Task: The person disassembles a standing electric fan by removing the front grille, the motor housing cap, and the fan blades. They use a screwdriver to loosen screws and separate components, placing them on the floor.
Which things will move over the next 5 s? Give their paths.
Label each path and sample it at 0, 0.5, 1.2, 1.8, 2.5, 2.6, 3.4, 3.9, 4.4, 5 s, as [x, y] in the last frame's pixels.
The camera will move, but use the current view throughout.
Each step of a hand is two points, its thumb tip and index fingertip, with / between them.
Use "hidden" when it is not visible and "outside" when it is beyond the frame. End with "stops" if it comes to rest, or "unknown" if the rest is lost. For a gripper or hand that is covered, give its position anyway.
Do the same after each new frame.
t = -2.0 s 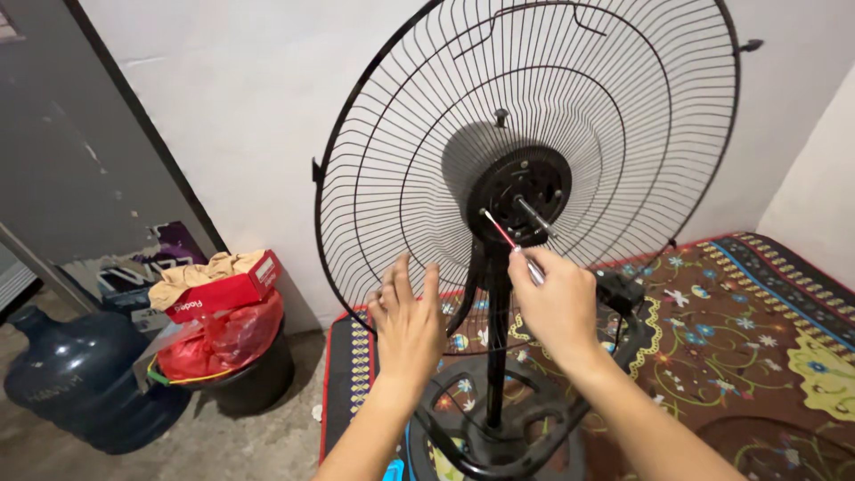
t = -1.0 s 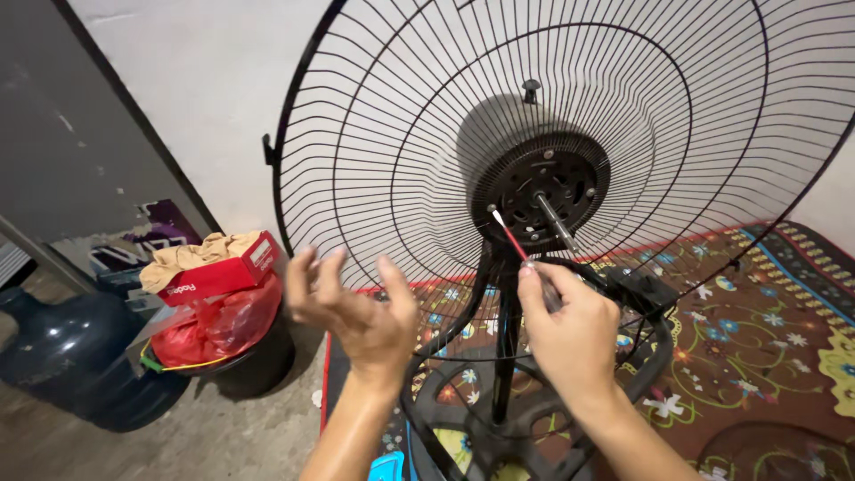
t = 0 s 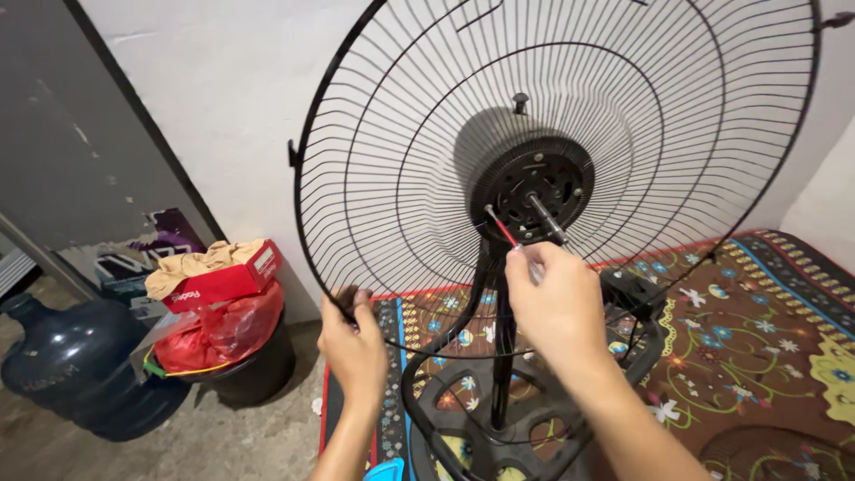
red-shafted screwdriver: [517, 246] [513, 232] [516, 223] [521, 226] [522, 216] [516, 214] [515, 213] [518, 213] [514, 214] [511, 214]
black standing fan with rear wire grille: [532, 187] [526, 177] stops
small silver screw: [488, 208] [485, 201] stops
right hand: [513, 248]/[519, 254] [517, 240]/[520, 264] [520, 226]/[509, 250] [531, 222]/[517, 252] [531, 211]/[543, 238] [522, 222]/[540, 237] [514, 221]/[533, 233] [531, 217]/[528, 247] [529, 213]/[530, 237] [533, 211]/[533, 233]

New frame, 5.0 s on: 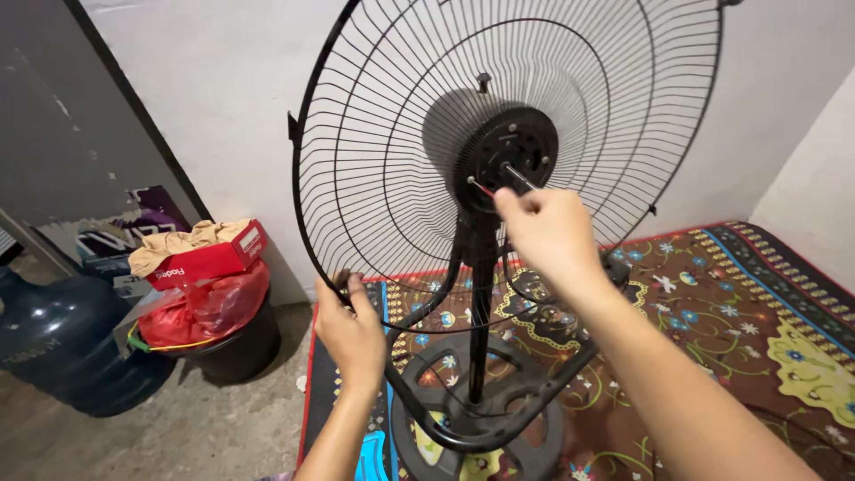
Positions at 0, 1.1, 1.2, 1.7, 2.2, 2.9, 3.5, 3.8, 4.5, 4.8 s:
left hand: [352, 276]/[349, 276] [358, 278]/[355, 275] [358, 276]/[355, 274] [360, 276]/[354, 275] [381, 293]/[347, 298] [445, 233]/[486, 221] [448, 228]/[488, 219] [448, 229]/[489, 221] [451, 223]/[485, 212] [458, 218]/[487, 212]
right hand: [511, 193]/[512, 214] [500, 206]/[516, 222] [491, 210]/[511, 220] [506, 209]/[519, 207] [500, 204]/[523, 215] [491, 212]/[515, 212] [493, 224]/[492, 204] [503, 221]/[509, 202] [511, 214]/[515, 200] [510, 213]/[514, 201]

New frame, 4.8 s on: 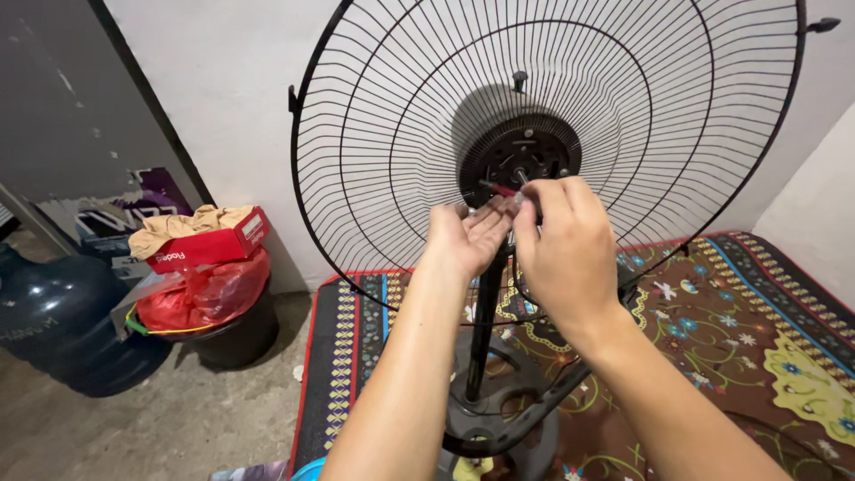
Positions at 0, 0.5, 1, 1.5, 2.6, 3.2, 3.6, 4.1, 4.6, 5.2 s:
red-shafted screwdriver: [513, 194] [556, 162] [564, 150] [567, 152] [558, 146] [558, 144] [564, 148] [552, 142] stops
left hand: [463, 207]/[495, 202] [490, 204]/[503, 201] [515, 174]/[537, 191] [527, 173]/[544, 184] [523, 175]/[538, 187] stops
right hand: [522, 205]/[527, 193] [566, 172]/[578, 160] [575, 165]/[588, 150] [577, 169]/[588, 156] [560, 156]/[586, 174] [567, 155]/[589, 170] [563, 155]/[553, 191] [554, 152]/[578, 166] [558, 156]/[578, 164] [555, 164]/[581, 176]

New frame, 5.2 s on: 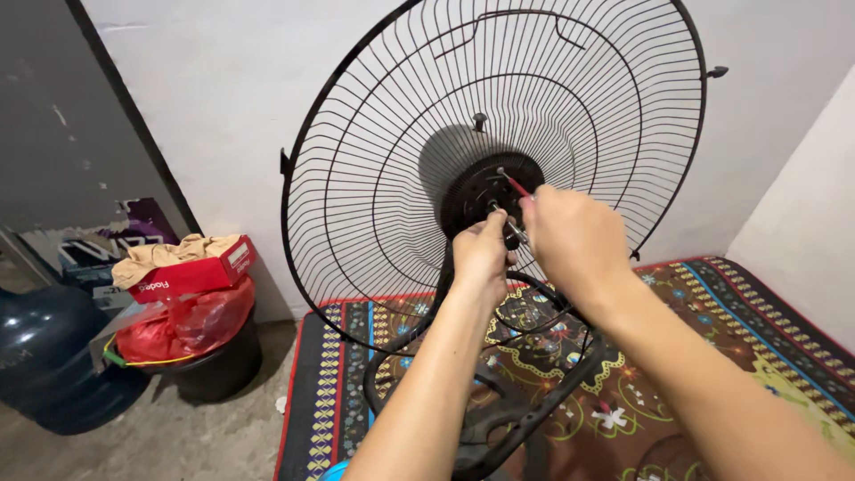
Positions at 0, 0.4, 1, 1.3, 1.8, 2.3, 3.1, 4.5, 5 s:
left hand: [500, 210]/[511, 223] [499, 208]/[510, 220] [504, 209]/[512, 226] [502, 207]/[512, 224] [502, 208]/[510, 224] [504, 207]/[514, 225] [501, 208]/[511, 224] [469, 195]/[504, 189] [467, 193]/[500, 188]
right hand: [523, 204]/[546, 215] [532, 197]/[532, 223] [532, 191]/[558, 217] [541, 197]/[548, 202] [534, 193]/[548, 213] [537, 183]/[561, 207] [538, 194]/[560, 195] [548, 188]/[564, 205] [532, 199]/[552, 185]

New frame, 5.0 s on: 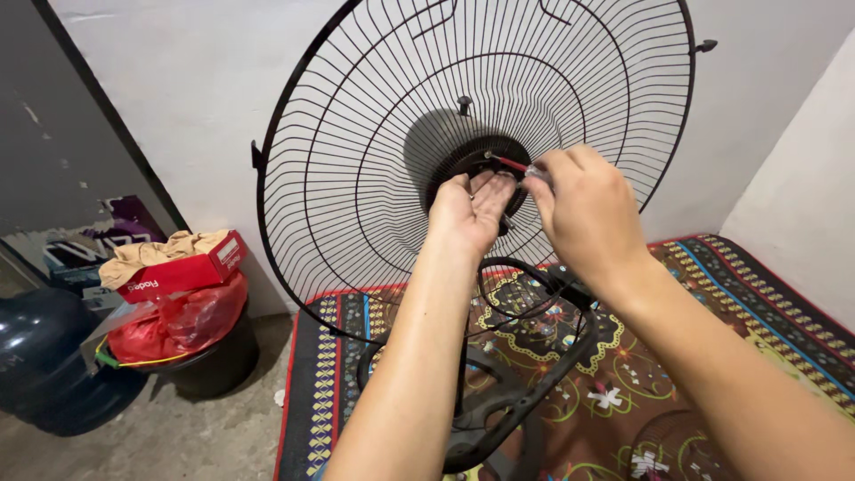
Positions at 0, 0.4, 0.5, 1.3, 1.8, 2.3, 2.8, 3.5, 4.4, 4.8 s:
red-shafted screwdriver: [522, 167] [523, 172] [526, 172] [529, 169] [522, 166] [523, 167] [517, 161] [532, 170] [540, 167] [529, 175]
left hand: [460, 178]/[492, 172] [461, 178]/[495, 171] [462, 178]/[495, 171] [466, 179]/[497, 172] [468, 176]/[500, 170] [469, 174]/[500, 168] [469, 173]/[503, 167] [476, 172]/[508, 165] [486, 185]/[509, 188] [490, 184]/[497, 188]
right hand: [524, 180]/[544, 165] [531, 182]/[547, 181] [535, 184]/[546, 175] [535, 183]/[553, 164] [533, 180]/[544, 170] [538, 179]/[540, 163] [544, 181]/[534, 169] [542, 182]/[555, 161] [536, 188]/[551, 173] [542, 186]/[540, 178]

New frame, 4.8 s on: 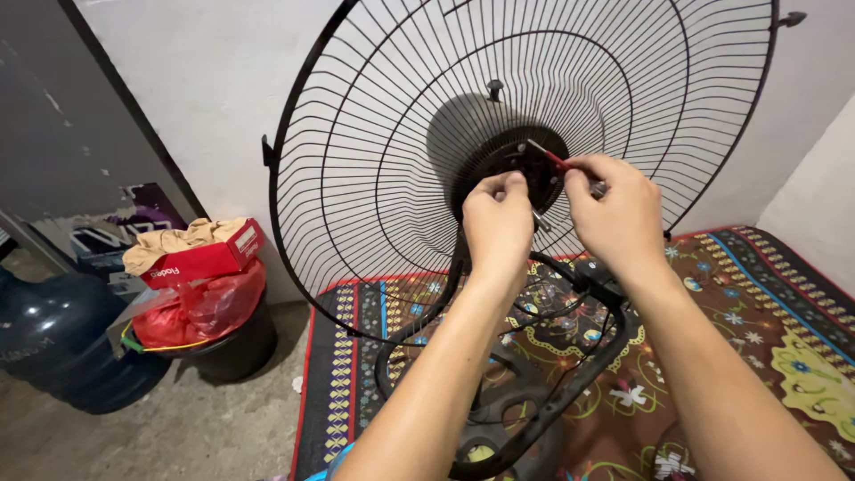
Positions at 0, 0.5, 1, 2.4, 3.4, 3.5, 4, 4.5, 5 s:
left hand: [517, 173]/[524, 177] [539, 193]/[519, 168] [538, 197]/[520, 164] [537, 201]/[518, 164] [536, 198]/[521, 166] [537, 196]/[520, 162] [536, 189]/[518, 156] stops
right hand: [575, 175]/[572, 166] [562, 179]/[562, 163] [581, 179]/[580, 159] [576, 170]/[570, 150] [568, 182]/[572, 164] [567, 184]/[572, 168] [549, 185]/[555, 174] [556, 167]/[584, 170] [561, 172]/[580, 163]

